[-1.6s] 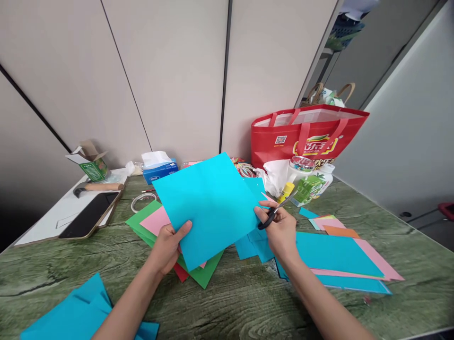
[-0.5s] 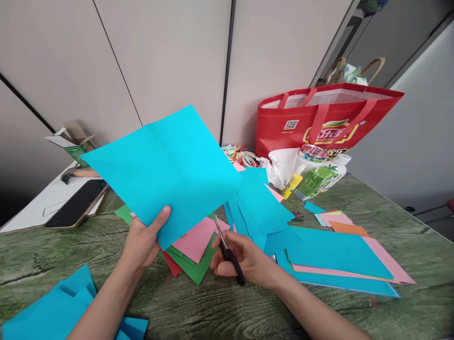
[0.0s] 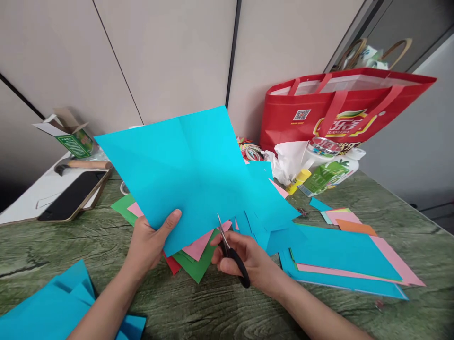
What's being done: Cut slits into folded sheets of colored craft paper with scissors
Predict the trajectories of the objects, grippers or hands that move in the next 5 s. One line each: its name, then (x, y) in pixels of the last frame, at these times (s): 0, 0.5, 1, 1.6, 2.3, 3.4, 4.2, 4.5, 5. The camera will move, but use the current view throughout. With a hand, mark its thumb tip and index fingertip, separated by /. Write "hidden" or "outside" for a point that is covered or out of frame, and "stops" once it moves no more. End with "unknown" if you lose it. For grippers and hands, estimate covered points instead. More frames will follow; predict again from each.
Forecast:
large turquoise paper sheet: (186, 175) (185, 175) (185, 175) (186, 176) (185, 178) (185, 179) (195, 182) stops
left hand: (181, 211)/(176, 194) (181, 211)/(180, 202) (181, 213)/(179, 201) (182, 212)/(179, 198) (182, 213)/(176, 198) (182, 213)/(177, 198) (189, 219)/(186, 207) (190, 219)/(187, 212) (188, 219)/(187, 212)
right hand: (221, 267)/(213, 248) (223, 271)/(214, 247) (221, 269)/(214, 248) (220, 269)/(215, 250) (217, 264)/(215, 251) (213, 259)/(217, 255) (217, 263)/(217, 252) (216, 261)/(215, 251) (215, 260)/(216, 252)

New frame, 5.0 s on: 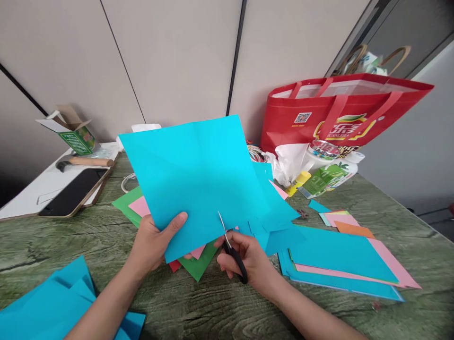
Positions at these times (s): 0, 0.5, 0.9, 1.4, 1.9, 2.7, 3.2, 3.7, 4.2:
large turquoise paper sheet: (197, 181) (197, 182) (198, 183) (203, 187) (203, 188) (203, 189) (208, 192) stops
left hand: (190, 217)/(188, 211) (188, 216)/(187, 208) (189, 216)/(187, 208) (193, 223)/(192, 212) (193, 221)/(194, 212) (193, 222)/(193, 213) (199, 225)/(197, 216) (205, 228)/(200, 217) (202, 226)/(199, 216)
right hand: (215, 258)/(216, 250) (215, 256)/(217, 252) (216, 255)/(217, 251) (217, 261)/(218, 254) (217, 257)/(222, 256) (215, 254)/(224, 257) (216, 255)/(212, 246) (218, 255)/(214, 247) (214, 257)/(224, 263)

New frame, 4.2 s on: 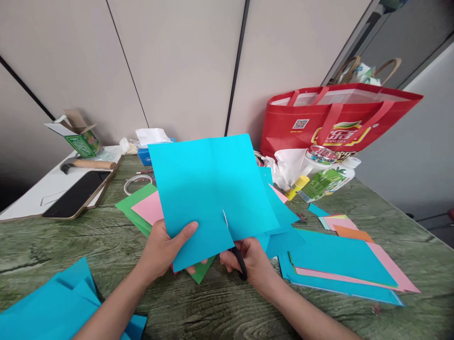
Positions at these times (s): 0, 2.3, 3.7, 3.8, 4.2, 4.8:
right hand: (216, 258)/(225, 264) (216, 252)/(233, 264) (218, 258)/(231, 253) (218, 258)/(232, 255) (219, 257)/(234, 260) (221, 256)/(234, 260)

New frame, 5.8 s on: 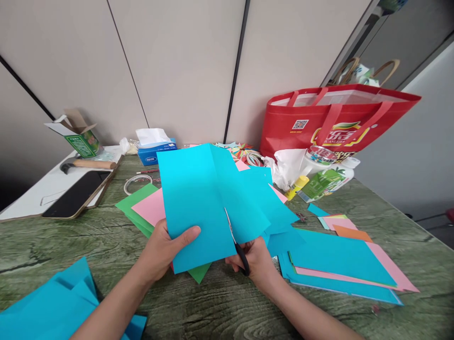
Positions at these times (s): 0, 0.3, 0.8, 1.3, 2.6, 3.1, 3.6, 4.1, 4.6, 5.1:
large turquoise paper sheet: (216, 200) (209, 204) (182, 203) (215, 219) (213, 228) (210, 226) (212, 228) (210, 218) (204, 202) (209, 203)
black-handled scissors: (236, 242) (232, 247) (267, 220) (270, 214) (267, 211) (271, 210) (272, 209) (277, 210) (234, 239) (232, 244)
left hand: (199, 228)/(199, 210) (184, 213)/(182, 196) (179, 213)/(177, 192) (192, 222)/(197, 207) (188, 218)/(196, 211) (187, 211)/(191, 206) (186, 217)/(192, 214) (183, 210)/(187, 205) (176, 203)/(179, 196) (182, 206)/(182, 199)
right hand: (224, 256)/(233, 262) (219, 259)/(230, 257) (263, 227)/(255, 217) (253, 215)/(260, 208) (250, 215)/(257, 206) (254, 213)/(262, 203) (254, 212)/(262, 202) (267, 207)/(265, 199) (236, 248)/(221, 239) (229, 258)/(217, 252)

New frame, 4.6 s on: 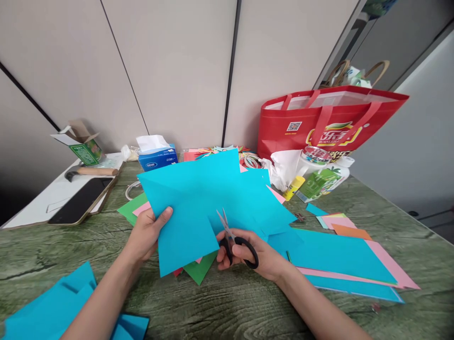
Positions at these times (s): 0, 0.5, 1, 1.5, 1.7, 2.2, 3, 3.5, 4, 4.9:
large turquoise paper sheet: (202, 205) (207, 206) (211, 207) (212, 205) (211, 204) (212, 205) (211, 205) (211, 205) (208, 207) (204, 205)
left hand: (175, 206)/(179, 199) (181, 210)/(181, 202) (185, 213)/(186, 205) (189, 213)/(185, 199) (190, 212)/(186, 200) (187, 212)/(186, 199) (185, 212)/(182, 198) (186, 214)/(182, 198) (184, 214)/(185, 202) (178, 209)/(180, 198)
right hand: (233, 249)/(219, 240) (226, 258)/(215, 254) (223, 263)/(214, 244) (225, 261)/(214, 238) (222, 256)/(214, 235) (223, 253)/(214, 235) (223, 255)/(215, 237) (225, 253)/(216, 240) (224, 251)/(219, 254) (226, 259)/(220, 247)

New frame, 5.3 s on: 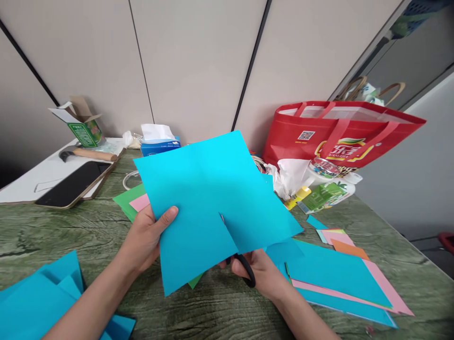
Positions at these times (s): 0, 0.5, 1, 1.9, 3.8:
large turquoise paper sheet: (211, 203) (217, 210) (219, 212) (218, 213) (220, 220)
left hand: (181, 206)/(181, 190) (186, 212)/(186, 197) (189, 215)/(186, 197) (183, 217)/(184, 199) (185, 217)/(184, 197)
right hand: (234, 265)/(221, 257) (236, 268)/(217, 245) (223, 267)/(218, 250) (231, 245)/(240, 266) unknown

